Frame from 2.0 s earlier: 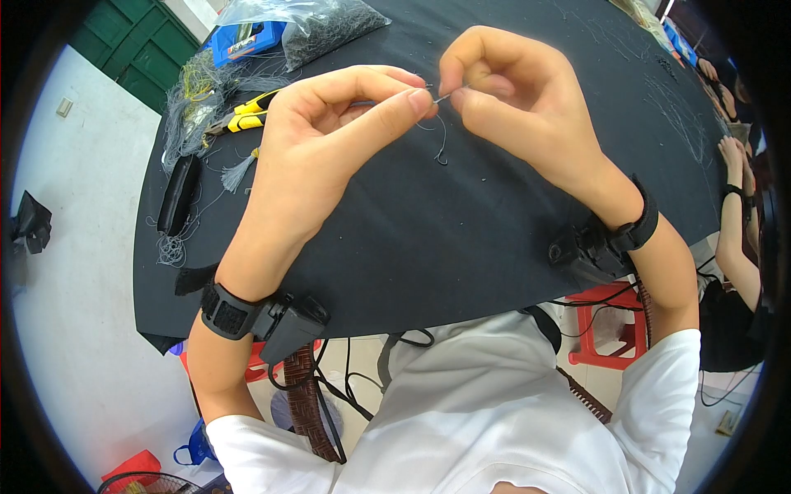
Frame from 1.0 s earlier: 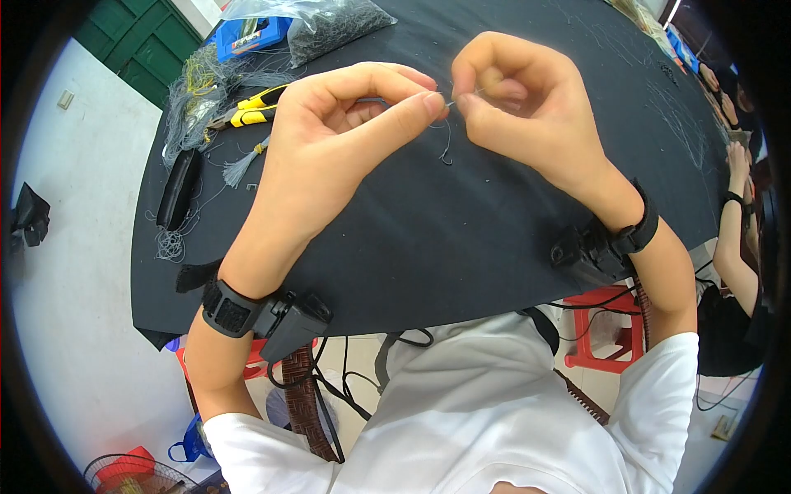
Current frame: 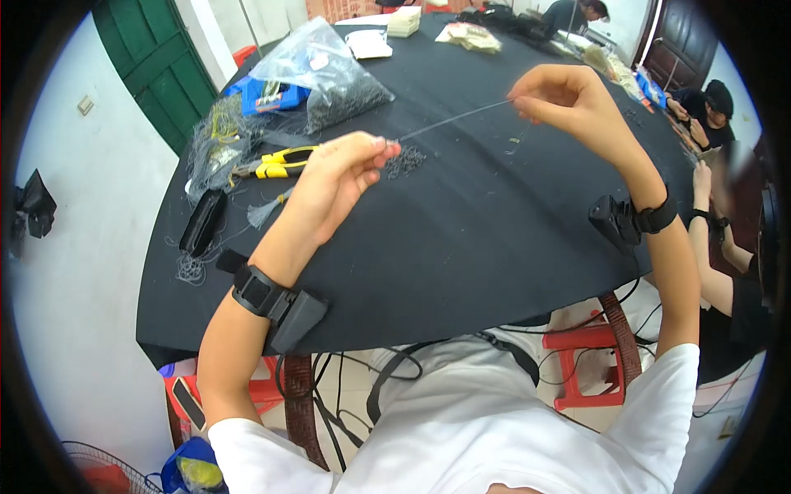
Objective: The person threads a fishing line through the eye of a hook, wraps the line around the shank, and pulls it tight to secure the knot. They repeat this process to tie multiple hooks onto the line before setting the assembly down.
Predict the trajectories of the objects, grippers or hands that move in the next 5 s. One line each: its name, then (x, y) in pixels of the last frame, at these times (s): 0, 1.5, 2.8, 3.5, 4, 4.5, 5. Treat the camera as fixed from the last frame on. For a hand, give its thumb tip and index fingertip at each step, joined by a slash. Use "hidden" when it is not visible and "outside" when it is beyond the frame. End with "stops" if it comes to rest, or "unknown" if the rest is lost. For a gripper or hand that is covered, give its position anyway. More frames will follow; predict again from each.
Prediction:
left hand: (373, 141)/(382, 147) (415, 183)/(409, 205) (425, 186)/(438, 181) (397, 158)/(404, 181) (405, 182)/(410, 190) stops
right hand: (522, 106)/(516, 104) (683, 107)/(685, 103) (570, 126)/(570, 121) (418, 169)/(418, 168) (440, 138)/(439, 137) (432, 156)/(432, 153) (428, 146)/(435, 154)

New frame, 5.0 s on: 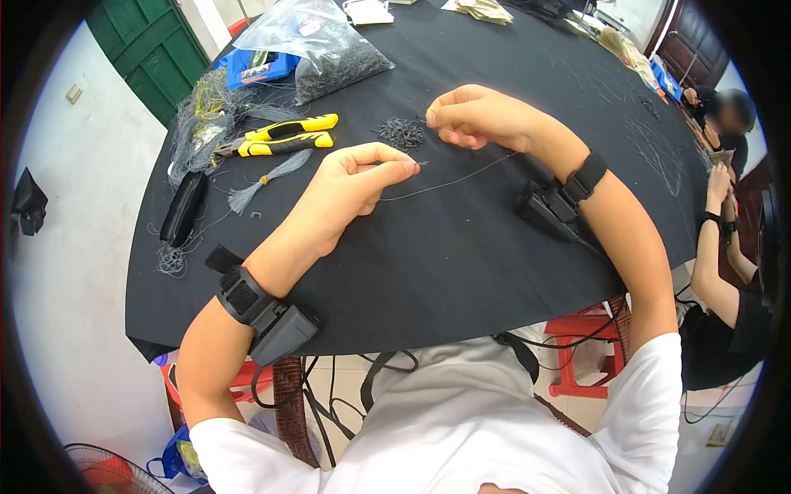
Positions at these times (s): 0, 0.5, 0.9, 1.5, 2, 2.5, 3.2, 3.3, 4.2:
small dark fishing hook: hidden (423, 120) (415, 104) (425, 176) (437, 173) (435, 168) (432, 166) (433, 167) (431, 179)
left hand: (409, 167)/(414, 171) (410, 168)/(416, 170) (407, 168)/(414, 171) (414, 167)/(423, 171) (428, 174)/(434, 176) (424, 175)/(427, 172) (424, 169)/(428, 165) (425, 171)/(428, 167) (421, 166)/(430, 171)
right hand: (432, 121)/(441, 130) (436, 122)/(437, 114) (436, 108)/(441, 102) (450, 175)/(454, 161) (454, 175)/(458, 162) (456, 182)/(458, 166) (452, 171)/(445, 157) (452, 173)/(447, 161) (451, 179)/(454, 170)

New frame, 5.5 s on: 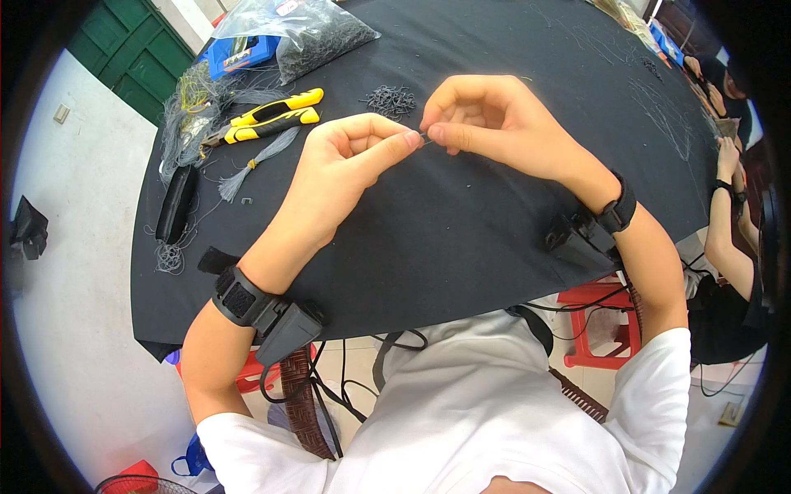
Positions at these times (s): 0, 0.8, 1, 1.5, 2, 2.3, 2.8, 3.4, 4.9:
thin grey fishing line: (428, 143) (425, 142) (422, 143) (421, 144) (420, 145) (420, 145) (420, 156) (447, 114) (445, 180)
small dark fishing hook: (423, 136) (422, 137) (421, 138) (418, 142) (419, 142) (418, 142) (431, 149) (450, 185) (413, 126)
left hand: (411, 141)/(416, 145) (412, 139)/(414, 144) (410, 139)/(413, 142) (410, 144)/(410, 146) (411, 140)/(410, 142) (408, 140)/(408, 143) (412, 139)/(423, 143) (436, 164)/(435, 172) (397, 131)/(395, 122)
right hand: (436, 134)/(434, 135) (435, 143)/(434, 140) (434, 140)/(433, 137) (433, 144)/(430, 140) (431, 146)/(430, 145) (430, 149)/(429, 148) (432, 167)/(418, 151) (481, 80)/(476, 79) (479, 130)/(463, 112)

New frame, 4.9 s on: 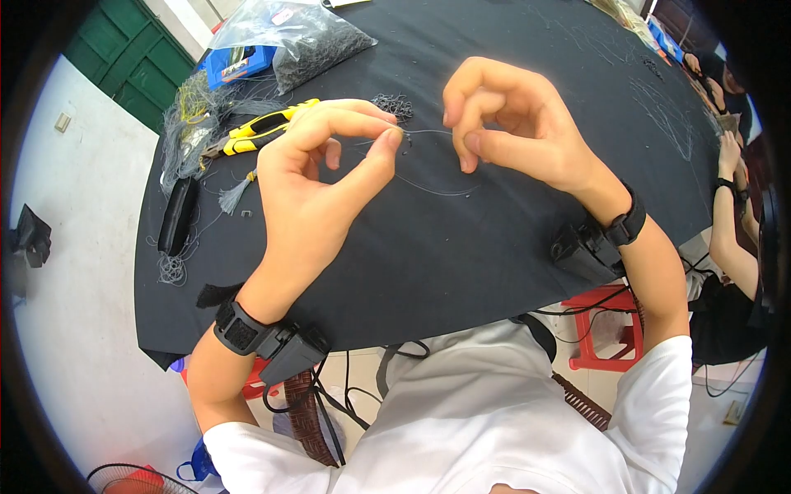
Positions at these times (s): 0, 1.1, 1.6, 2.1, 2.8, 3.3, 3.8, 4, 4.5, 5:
thin grey fishing line: (440, 194) (435, 187) (447, 190) (450, 193) (453, 194) (440, 189) (423, 146) (429, 146) (440, 149) (457, 200)
small dark fishing hook: (407, 140) (410, 149) (417, 150) (417, 152) (413, 147) (406, 133) (407, 132) (414, 137) (423, 147) (432, 154)
left hand: (390, 145)/(388, 136) (396, 153)/(393, 141) (401, 157)/(400, 138) (398, 156)/(398, 135) (396, 145)/(398, 132) (387, 135)/(392, 124) (386, 133)/(390, 121) (392, 137)/(396, 123) (401, 147)/(406, 131) (412, 156)/(416, 134)
right hand: (475, 141)/(457, 123) (443, 152)/(421, 136) (431, 136)/(426, 140) (431, 142)/(426, 145) (437, 140)/(432, 145) (431, 172)/(432, 176) (452, 146)/(448, 139) (456, 141)/(450, 130) (458, 127)/(456, 119) (439, 140)/(430, 144)

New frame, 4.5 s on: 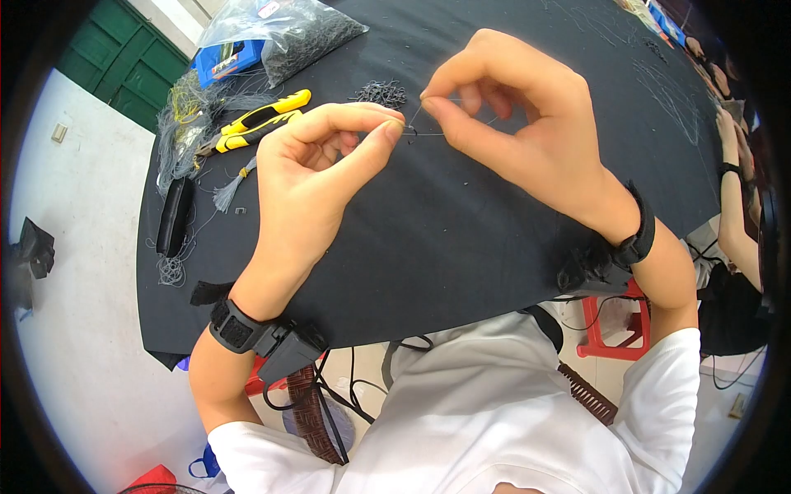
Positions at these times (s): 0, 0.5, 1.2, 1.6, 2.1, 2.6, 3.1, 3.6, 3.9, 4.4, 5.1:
thin grey fishing line: (430, 135) (450, 189) (391, 154) (424, 142) (460, 151) (458, 158) (401, 154) (442, 143) (457, 142) (454, 147) (406, 154)
small dark fishing hook: (412, 133) (421, 140) (403, 116) (423, 142) (446, 159) (434, 148) (411, 119) (436, 150) (449, 162) (437, 150) (414, 125)
left hand: (388, 135)/(393, 117) (399, 144)/(403, 120) (374, 122)/(378, 102) (405, 144)/(408, 126) (420, 161)/(426, 143) (404, 152)/(408, 142) (385, 121)/(391, 103) (416, 146)/(423, 133) (425, 162)/(432, 148) (405, 152)/(414, 139) (395, 131)/(400, 117)
right hand: (449, 110)/(445, 101) (428, 125)/(420, 130) (417, 173)/(428, 167) (444, 127)/(428, 120) (440, 103)/(441, 98) (432, 123)/(437, 126) (427, 181)/(435, 172) (451, 123)/(437, 113) (454, 108)/(449, 100) (445, 133)/(449, 133) (431, 177)/(428, 176)

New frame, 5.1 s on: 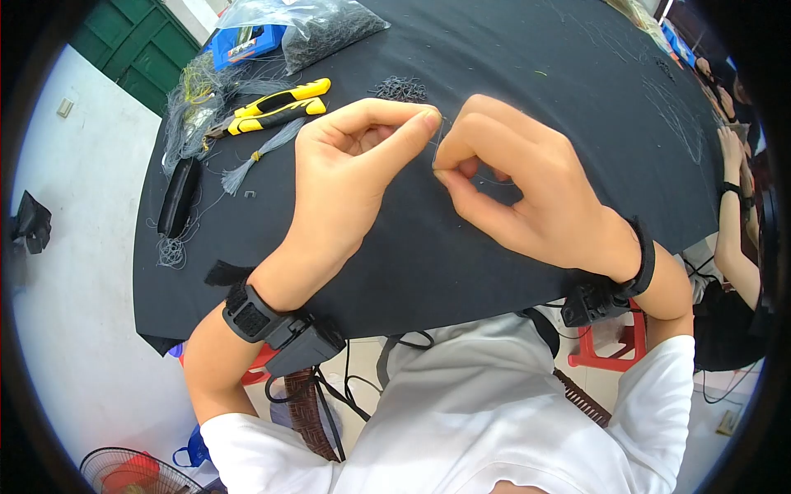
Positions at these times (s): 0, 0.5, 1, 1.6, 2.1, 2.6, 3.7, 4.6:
thin grey fishing line: (436, 147) (488, 141) (480, 140) (424, 152) (469, 150) (491, 150) (448, 149) (442, 133)
small dark fishing hook: (445, 120) (481, 160) (473, 140) (438, 110) (456, 136) (480, 165) (450, 139) (450, 115)
left hand: (427, 124)/(432, 111) (458, 159)/(465, 146) (440, 140)/(454, 131) (412, 112)/(417, 102) (431, 135)/(440, 131) (453, 159)/(461, 157) (436, 132)/(443, 123) (417, 110)/(432, 104)
right hand: (459, 171)/(459, 169) (484, 102)/(478, 95) (476, 119)/(482, 120) (452, 172)/(460, 166) (488, 111)/(482, 105) (484, 106)/(477, 99) (471, 135)/(464, 130) (476, 128)/(481, 121)

